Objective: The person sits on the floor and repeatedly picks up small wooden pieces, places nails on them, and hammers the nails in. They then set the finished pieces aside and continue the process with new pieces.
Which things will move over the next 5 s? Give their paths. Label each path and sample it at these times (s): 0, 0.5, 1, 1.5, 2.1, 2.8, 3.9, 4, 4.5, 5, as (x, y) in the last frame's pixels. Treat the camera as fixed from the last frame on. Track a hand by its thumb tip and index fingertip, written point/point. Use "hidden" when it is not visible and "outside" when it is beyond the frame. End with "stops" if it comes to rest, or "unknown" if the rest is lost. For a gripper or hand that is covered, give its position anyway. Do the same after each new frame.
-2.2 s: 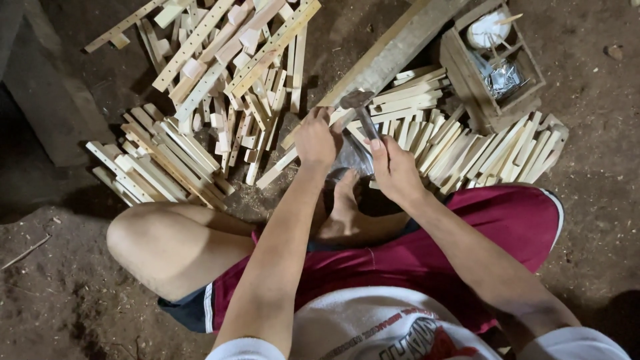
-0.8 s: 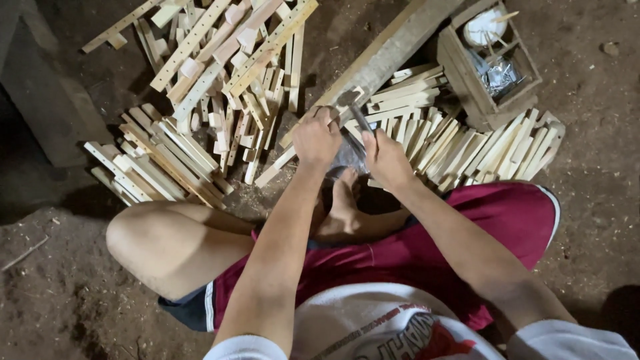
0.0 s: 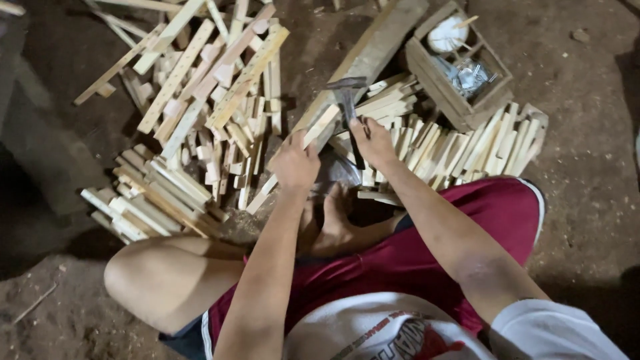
small metal nail: hidden hidden hidden (480, 71) (311, 145) (310, 142) hidden hidden hidden hidden
small metal nail: hidden hidden hidden hidden hidden hidden hidden hidden (314, 171) (297, 143)
left hand: (314, 145)/(306, 137) (307, 151)/(300, 144) (308, 150)/(300, 144) (309, 149)/(301, 143) (313, 151)/(312, 146) (309, 146)/(309, 144) (331, 150)/(329, 145) (329, 151)/(328, 147) (311, 170)/(313, 165) (296, 147)/(297, 142)
right hand: (361, 118)/(364, 125) (456, 81)/(467, 79) (465, 75)/(466, 70) (481, 66)/(480, 63) (316, 153)/(316, 140) (313, 145)/(311, 140) (453, 81)/(457, 80) (414, 93)/(414, 90) (321, 170)/(313, 170) (337, 140)/(356, 120)

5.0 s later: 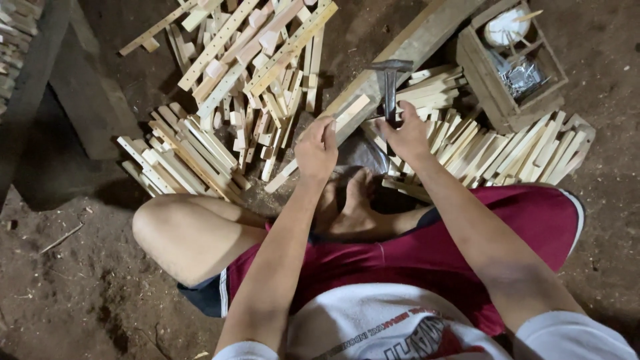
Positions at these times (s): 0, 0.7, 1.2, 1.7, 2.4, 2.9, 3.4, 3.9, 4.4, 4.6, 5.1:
metal hammer: (390, 100) (391, 113) (364, 142) (373, 130) (361, 139) (366, 134) (378, 128) (379, 135) (375, 133) (375, 130) (400, 93)
drilled wooden slat assembly: (317, 144) (318, 145) (319, 146) (318, 143) (319, 145) (321, 145) (325, 138) (325, 140) (328, 141) (326, 139) (334, 130)
left hand: (332, 124)/(334, 119) (341, 128)/(341, 122) (334, 137)/(336, 122) (343, 134)/(331, 118) (339, 128)/(339, 123) (337, 138)/(332, 132) (342, 133)/(340, 130) (349, 130)/(339, 128) (341, 137)/(336, 139) (345, 132)/(339, 126) (344, 125)/(335, 119)
right hand: (373, 124)/(395, 106) (391, 135)/(393, 146) (378, 159)/(383, 172) (385, 151)/(388, 163) (375, 155)/(379, 168) (382, 152)/(384, 161) (385, 151)/(384, 163) (390, 155)/(389, 164) (382, 147)/(391, 158) (385, 147)/(390, 155) (396, 116)/(405, 113)

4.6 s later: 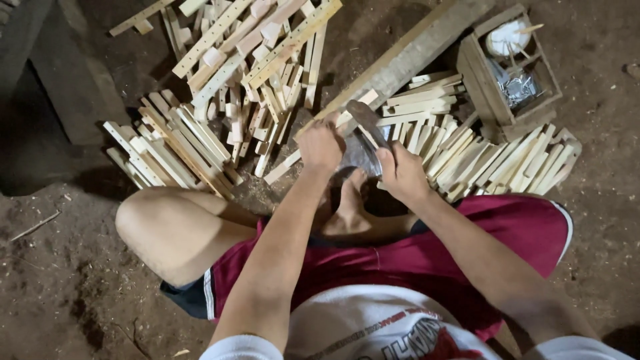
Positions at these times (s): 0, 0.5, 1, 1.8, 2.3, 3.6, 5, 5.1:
metal hammer: (372, 130) (399, 94) (391, 100) (390, 99) (407, 81) (405, 77) (397, 79) (390, 75)
drilled wooden slat assembly: (321, 136) (331, 127) (335, 147) (319, 130) (328, 130) (319, 130) stops
left hand: (341, 130)/(336, 123) (341, 123)/(332, 117) (331, 120)/(334, 122) (346, 121)/(328, 109) (351, 107)/(342, 101) (347, 116)/(342, 103) (271, 151)/(273, 133) (273, 159)/(281, 138)
right hand: (381, 147)/(385, 156) (394, 117)/(402, 115) (371, 130)/(373, 133) (378, 119)/(385, 126) (405, 96)/(405, 105) (517, 88)/(527, 80) (382, 116)/(397, 106) (367, 129)/(370, 127)

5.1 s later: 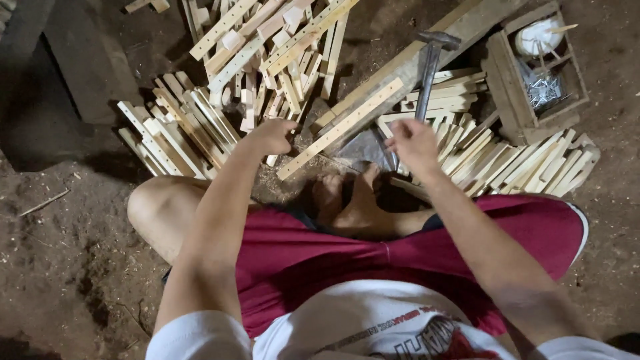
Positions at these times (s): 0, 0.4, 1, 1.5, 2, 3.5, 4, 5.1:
drilled wooden slat assembly: (340, 129) (340, 129) (340, 129) (351, 126) (324, 106) (334, 122) stops
long thick wooden beam: (412, 66) (412, 66) (416, 73) (418, 68) (419, 62) (396, 78) stops
left hand: (289, 152)/(298, 132) (307, 148)/(310, 137) (302, 131)/(298, 133) (341, 150)/(343, 118) (330, 125)/(320, 100) (361, 114)/(354, 99) (352, 108)/(360, 94) (364, 110)/(364, 106)
right hand: (389, 128)/(392, 126) (365, 139)/(353, 140) (366, 138)/(357, 140) (371, 117)/(359, 133) (369, 118)/(363, 86) (469, 99)/(464, 100) (529, 93)/(531, 84) (371, 108)/(376, 95)

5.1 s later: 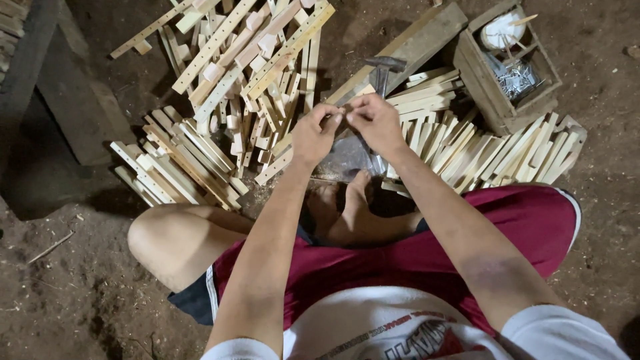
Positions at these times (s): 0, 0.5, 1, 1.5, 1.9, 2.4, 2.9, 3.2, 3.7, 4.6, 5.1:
metal hammer: (381, 91) (382, 100) (391, 99) (362, 131) (362, 125) (368, 129) (363, 127) (365, 133) (363, 126) (379, 100) (379, 105)
drilled wooden slat assembly: (314, 137) (315, 137) (316, 136) (315, 137) (314, 135) (315, 137) (316, 135) (317, 137) (315, 138) (296, 131) (302, 130)
left hand: (344, 120)/(344, 116) (338, 116)/(338, 112) (338, 120)/(340, 116) (339, 125)/(338, 119) (344, 126)/(334, 114) (346, 123)/(338, 119) (344, 131)/(336, 131) (342, 130)/(336, 126) (338, 133)/(334, 128) (304, 121)/(292, 125) (319, 135)/(312, 147)
right hand: (351, 117)/(354, 105) (376, 118)/(382, 111) (393, 124)/(383, 131) (377, 153)/(378, 165) (374, 151)/(376, 163) (377, 152)/(372, 155) (373, 150)/(374, 157) (375, 153)/(378, 158) (370, 146)/(377, 159) (376, 123)/(381, 108) (378, 127)/(372, 136)

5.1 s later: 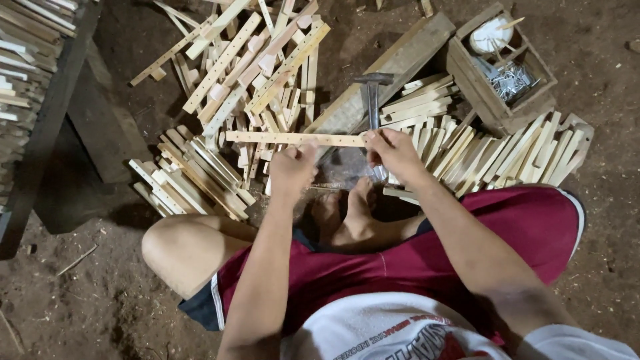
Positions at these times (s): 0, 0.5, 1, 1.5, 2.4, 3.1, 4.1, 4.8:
drilled wooden slat assembly: (298, 140) (303, 155) (311, 146) (307, 150) stops
small metal nail: hidden hidden hidden hidden (336, 131) (324, 127) stops
left hand: (314, 143)/(309, 156) (330, 146)/(321, 133) (335, 134)/(325, 121) (329, 138)/(328, 121) (336, 136)/(333, 130) (324, 129)/(327, 126) stops
right hand: (370, 133)/(365, 142) (467, 93)/(464, 93) (492, 85)/(493, 81) (496, 88)/(499, 77) (345, 130)/(342, 128) (373, 133)/(381, 124) (331, 134)/(336, 128) (357, 130)/(374, 110)

